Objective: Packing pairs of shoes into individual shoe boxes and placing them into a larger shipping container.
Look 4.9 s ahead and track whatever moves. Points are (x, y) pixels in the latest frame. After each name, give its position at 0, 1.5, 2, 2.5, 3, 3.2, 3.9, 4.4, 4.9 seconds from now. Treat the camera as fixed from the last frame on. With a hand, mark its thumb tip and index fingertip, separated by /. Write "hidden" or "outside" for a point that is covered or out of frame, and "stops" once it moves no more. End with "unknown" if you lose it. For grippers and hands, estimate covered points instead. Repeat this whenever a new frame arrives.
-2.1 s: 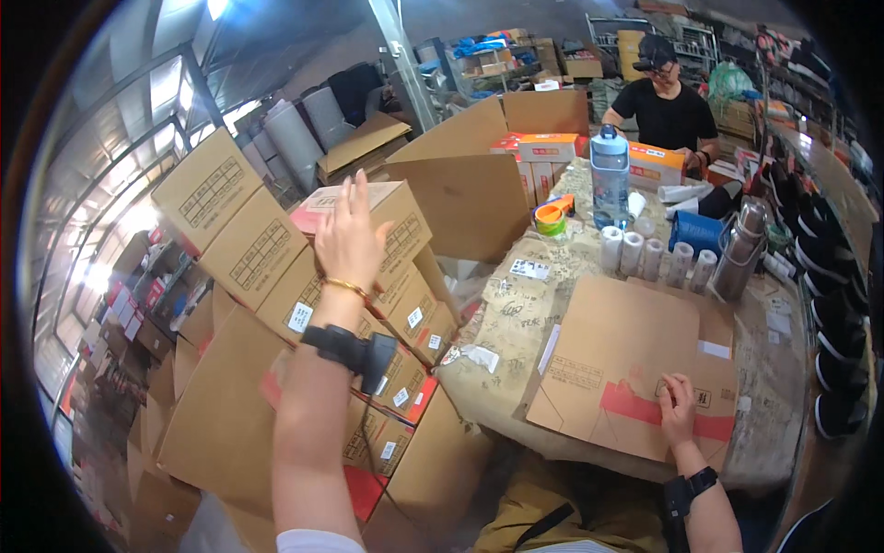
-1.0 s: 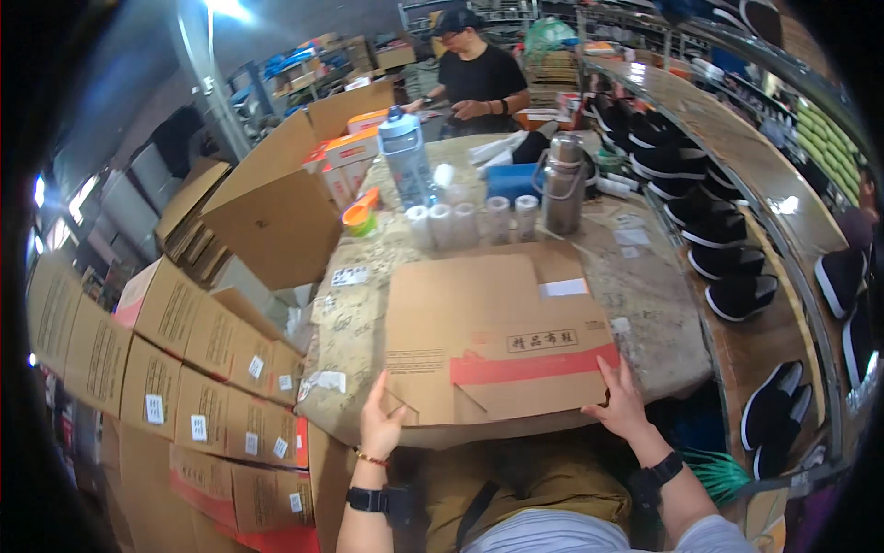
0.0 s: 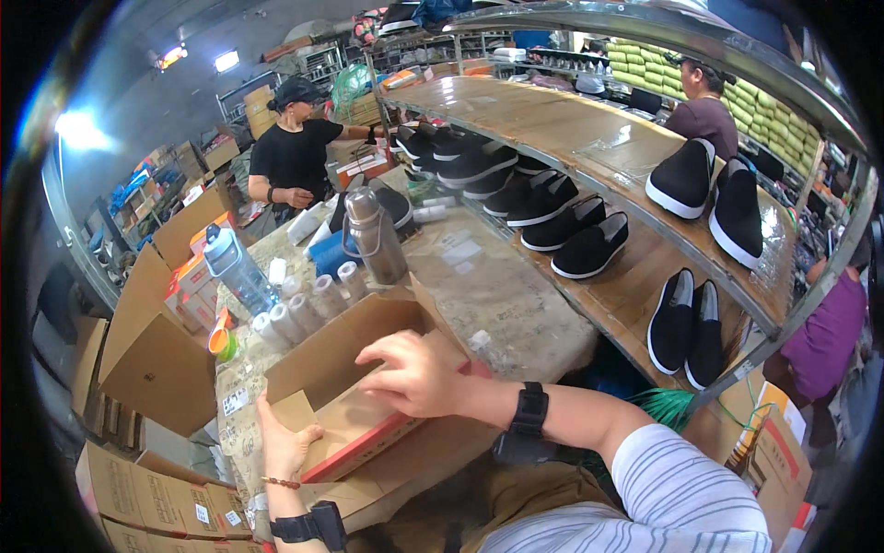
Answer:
brown shoe box with red stripe: (362, 387) (370, 379) (362, 378) (335, 377) (335, 377) (335, 377) (335, 377) (345, 367) (365, 387)
black slip-on shoe: (671, 321) (628, 283) (506, 360) (410, 416) (421, 429) (425, 422) (380, 393) (383, 403) hidden
black slip-on shoe: (704, 335) (654, 311) (580, 318) (498, 333) (434, 366) (472, 360) (329, 369) (358, 376) hidden
left hand: (316, 434)/(270, 387) (348, 413)/(324, 381) (433, 428)/(425, 406) (358, 396)/(366, 371) (454, 456)/(444, 436) (437, 448)/(437, 427) (387, 432)/(365, 411) (323, 411)/(253, 398) (366, 453)/(335, 387)
right hand: (378, 386)/(372, 380) (641, 271)/(635, 278) (557, 362)/(525, 355) (495, 347)/(479, 331) (454, 356)/(457, 366) (494, 348)/(486, 357) (366, 367)/(373, 357) (414, 326)/(414, 302) (439, 383)/(379, 344)

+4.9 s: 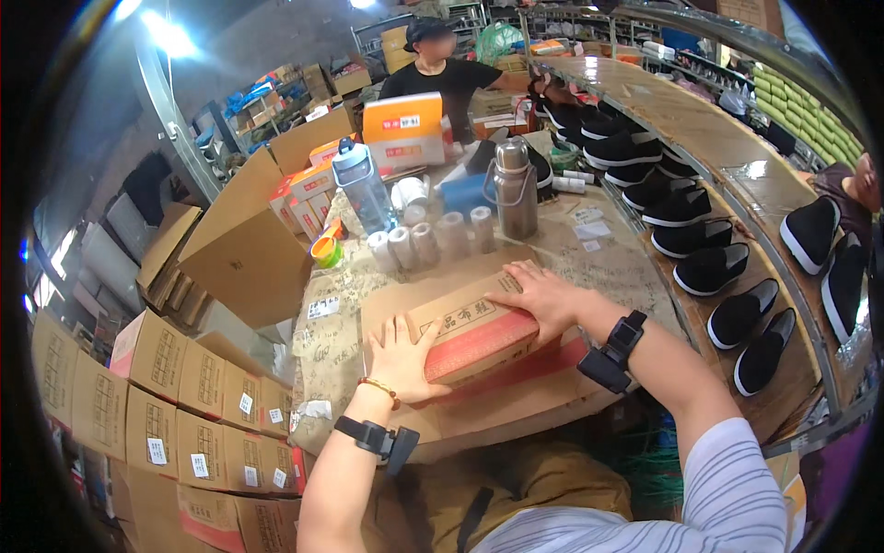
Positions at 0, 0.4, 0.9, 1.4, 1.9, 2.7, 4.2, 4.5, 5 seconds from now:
brown shoe box with red stripe: (467, 329) (470, 331) (483, 329) (471, 300) (167, 279) (108, 339) hidden hidden (111, 330)
brown shoe box with red stripe: hidden hidden (477, 332) (477, 332) (477, 332) (477, 332) (455, 335) (465, 332) (451, 341)
left hand: (443, 393)/(437, 320) (454, 394)/(442, 320) (464, 386)/(454, 319) (477, 390)/(372, 395) (221, 296)/(149, 303) (120, 306)/(96, 281) (343, 368)/(304, 331) (374, 336)/(368, 307) (402, 362)/(379, 329)

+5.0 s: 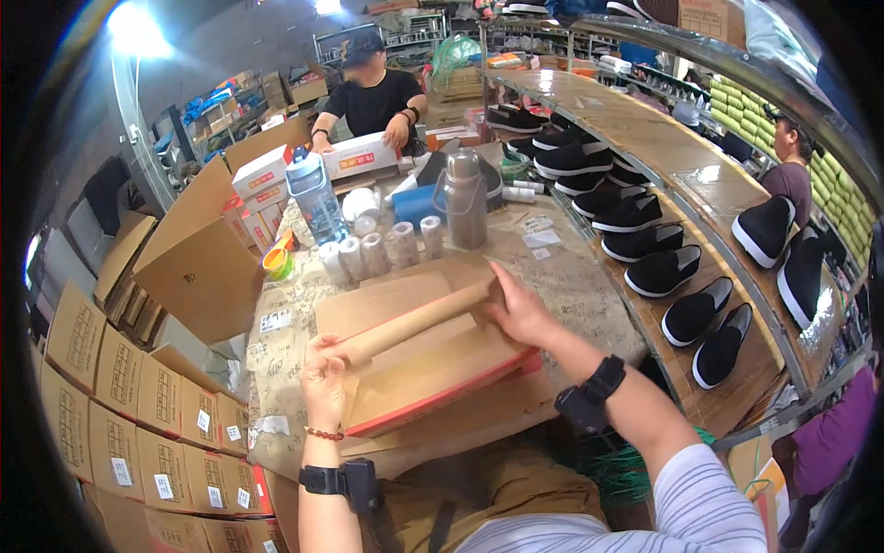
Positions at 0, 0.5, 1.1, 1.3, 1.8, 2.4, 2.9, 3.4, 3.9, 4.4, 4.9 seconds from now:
brown shoe box with red stripe: (414, 348) (435, 332) (438, 332) (446, 337) (407, 329) (407, 329) (418, 318) (422, 350) (448, 359) (382, 523) hidden
black slip-on shoe: (696, 311) (696, 311) (696, 318) (670, 310) (525, 335) (455, 359) (439, 371) hidden hidden hidden hidden
black slip-on shoe: (722, 347) (722, 347) (724, 347) (688, 305) (614, 332) (436, 286) (425, 334) hidden hidden hidden hidden
left hand: (366, 369)/(342, 336) (352, 332)/(338, 299) (392, 355)/(386, 321) (396, 357)/(392, 332) (514, 393)/(492, 348) (422, 388)/(437, 367) (379, 351)/(327, 317) (420, 389)/(404, 329) (416, 385)/(366, 350) outside/(342, 550) unknown
right hand: (485, 311)/(488, 269) (526, 287)/(533, 265) (704, 302)/(716, 303) (694, 297)/(683, 291) (592, 361)/(569, 360) (492, 300)/(494, 293) (500, 294)/(504, 276) (518, 359)/(470, 304) (551, 315)/(535, 298) (506, 451)/(444, 400) (423, 337)/(416, 316)

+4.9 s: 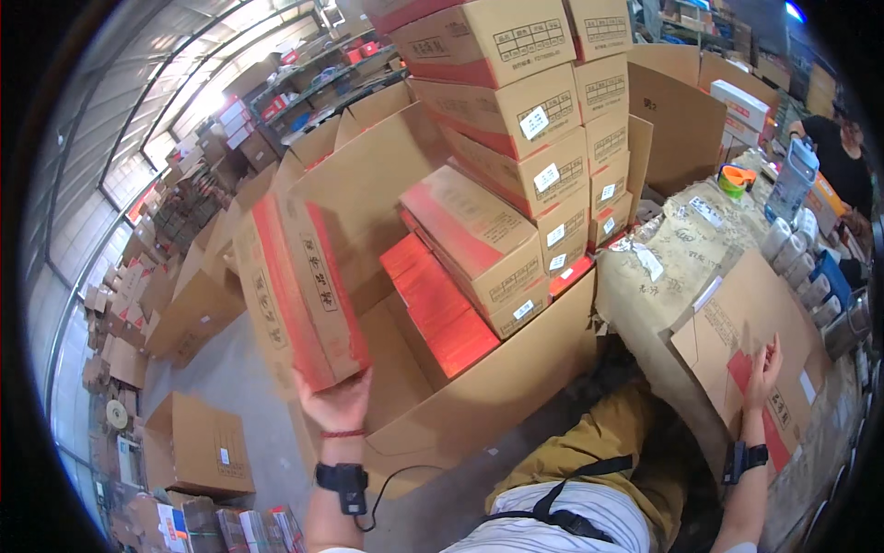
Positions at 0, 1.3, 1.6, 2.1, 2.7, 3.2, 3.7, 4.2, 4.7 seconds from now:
brown shoe box with red stripe: (301, 290) (669, 259) (690, 233) stops
white label roll: (775, 238) (775, 238) (775, 238) (775, 238) (768, 247) (715, 327) (541, 369) (414, 357) (391, 337)
left hand: (291, 368)/(318, 340) (569, 306)/(589, 300) (650, 247)/(638, 272) (631, 366)/(628, 343) (706, 350)/(715, 327) (708, 347)/(680, 289) (536, 383)/(527, 362) (423, 359)/(419, 351) (392, 344)/(384, 331)
right hand: (761, 349)/(771, 333) (771, 396)/(775, 386) (783, 396)/(785, 388) (820, 307)/(823, 302) (778, 264)/(779, 255) (731, 347)/(732, 327) (581, 356)/(578, 331) (433, 351)/(417, 333) (453, 335)/(449, 313)

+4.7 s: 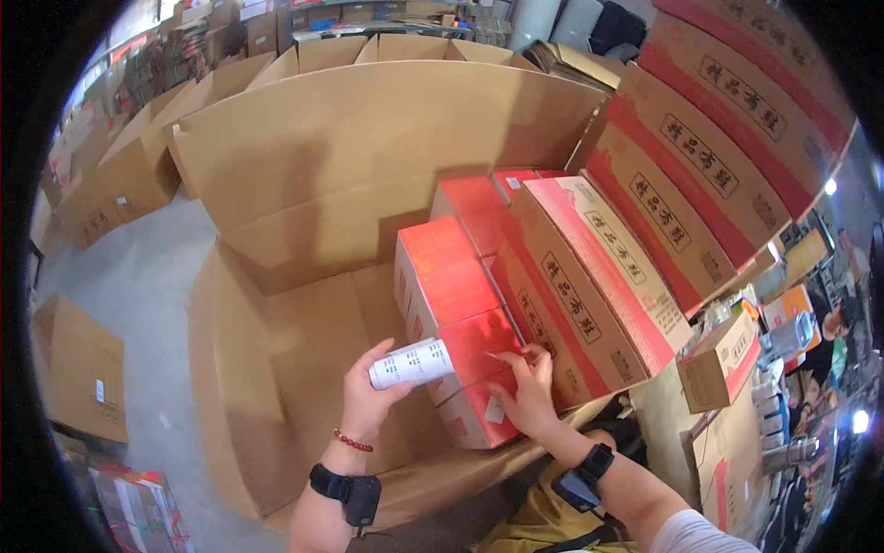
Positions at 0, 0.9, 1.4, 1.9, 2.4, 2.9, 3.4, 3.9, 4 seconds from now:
white label roll: (410, 365) (388, 359) (389, 369) (402, 353) (396, 365) (382, 354) (338, 351) (376, 348) (370, 356)
left hand: (411, 378)/(398, 349) (382, 361)/(377, 353) (410, 375)/(400, 358) (395, 366)/(375, 336) (394, 372)/(379, 364) (373, 360)/(364, 355) (346, 349)/(338, 345) (376, 356)/(361, 344) (375, 362)/(360, 350)
right hand: (494, 383)/(503, 357) (424, 370)/(414, 358) (402, 368)/(374, 341) (451, 244)/(474, 215) (468, 229)/(496, 197) (505, 213)/(523, 216) (352, 343)/(347, 333) (479, 191)/(481, 190) (481, 202)/(486, 200)

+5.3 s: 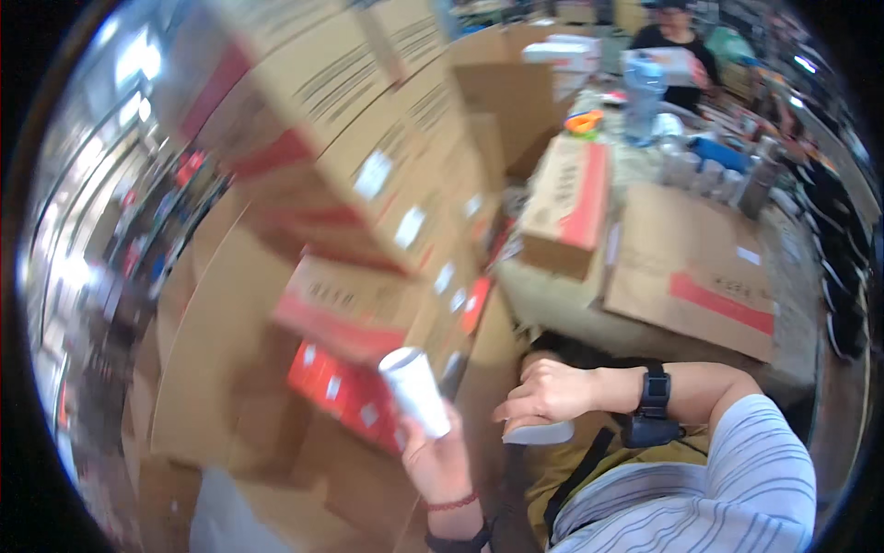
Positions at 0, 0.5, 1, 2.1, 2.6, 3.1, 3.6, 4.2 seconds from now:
brown shoe box with red stripe: (566, 205) (566, 205) (566, 205) (559, 223) (314, 426) (355, 378) hidden hidden
brown shoe box with red stripe: (693, 270) (693, 270) (693, 270) (693, 270) (693, 270) (693, 270) (687, 269) (679, 258)
white label roll: (414, 393) (633, 197) (638, 162) stops
left hand: (398, 422)/(390, 403) (608, 281)/(570, 251) (631, 228)/(604, 191) (559, 357)/(492, 288) (324, 479)/(321, 452) (439, 427)/(404, 401) (610, 302)/(592, 263) (561, 270)/(539, 243)
right hand: (517, 433)/(503, 415) (646, 202)/(646, 199) (624, 153)/(624, 136) (611, 354)/(592, 286) (546, 440)/(506, 438) (609, 373)/(596, 364) (732, 360)/(757, 332) (739, 316)/(755, 280)

